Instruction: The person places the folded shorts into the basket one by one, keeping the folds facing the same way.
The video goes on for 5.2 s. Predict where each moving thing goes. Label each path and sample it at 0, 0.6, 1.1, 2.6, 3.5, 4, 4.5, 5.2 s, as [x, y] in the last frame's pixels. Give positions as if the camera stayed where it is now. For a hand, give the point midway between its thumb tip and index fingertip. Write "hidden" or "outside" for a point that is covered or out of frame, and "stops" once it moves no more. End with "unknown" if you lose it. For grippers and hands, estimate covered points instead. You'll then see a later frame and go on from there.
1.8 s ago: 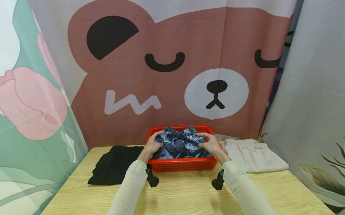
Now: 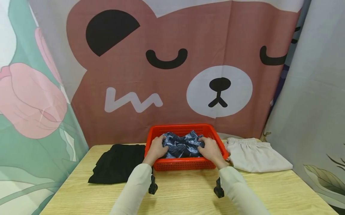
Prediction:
left hand: [168, 143] [168, 143] [167, 140] [148, 134] [131, 149] [129, 165] [130, 170] [133, 175]
right hand: [199, 144] [200, 141] [200, 139] [190, 131] [168, 133] [157, 141] [153, 145] [146, 152]

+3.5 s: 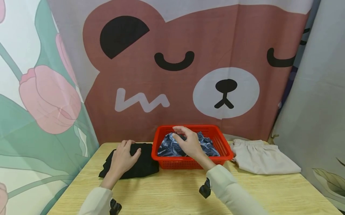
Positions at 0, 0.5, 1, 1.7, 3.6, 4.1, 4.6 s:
black folded shorts: [131, 161] [131, 161] [131, 161] [130, 159] [130, 161] [131, 166] [131, 172]
left hand: [139, 147] [136, 162] [138, 166] [140, 172] [137, 174] [137, 181] [138, 188]
right hand: [174, 132] [163, 140] [160, 143] [153, 150] [153, 153] stops

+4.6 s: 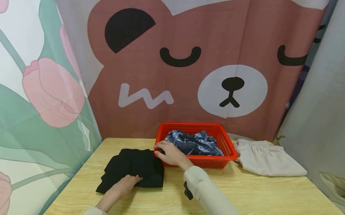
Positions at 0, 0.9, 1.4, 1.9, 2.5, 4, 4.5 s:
black folded shorts: [134, 169] hidden hidden [139, 189] stops
right hand: [155, 151] [155, 151] [155, 151] [155, 149] [162, 146] [169, 182] [164, 185]

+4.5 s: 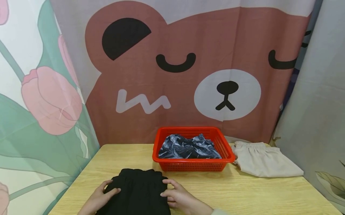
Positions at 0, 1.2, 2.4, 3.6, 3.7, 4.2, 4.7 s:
black folded shorts: [138, 194] [141, 194] [138, 189] [162, 171] [164, 170] [174, 165] [182, 159]
left hand: [118, 185] [125, 191] [118, 184] [141, 164] [144, 163] [154, 157] [163, 152]
right hand: [163, 189] [160, 194] [157, 187] [183, 164] [185, 163] [195, 158] [204, 152]

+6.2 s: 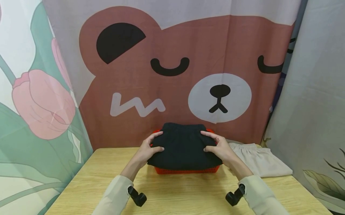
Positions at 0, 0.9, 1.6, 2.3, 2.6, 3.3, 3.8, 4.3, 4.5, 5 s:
left hand: [165, 140] [167, 137] [167, 139] [168, 143] [169, 145] [170, 146] [170, 147] [169, 147] [170, 145] [177, 138]
right hand: [204, 141] [204, 135] [202, 137] [202, 142] [203, 144] [202, 145] [201, 147] [203, 149] [205, 147] [214, 142]

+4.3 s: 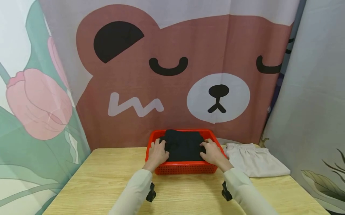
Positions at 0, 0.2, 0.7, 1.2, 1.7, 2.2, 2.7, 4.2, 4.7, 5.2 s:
beige folded shorts: [254, 160] [254, 160] [254, 160] [254, 160] [254, 160] [254, 160] [254, 160] [254, 160] [254, 163] [255, 169]
left hand: [168, 147] [168, 146] [175, 138] [193, 132] [210, 136] [219, 144] [223, 150] [225, 155] stops
right hand: [202, 149] [204, 148] [213, 143] [229, 139] [238, 146] [242, 158] [239, 165] [241, 171] [241, 176] [242, 183]

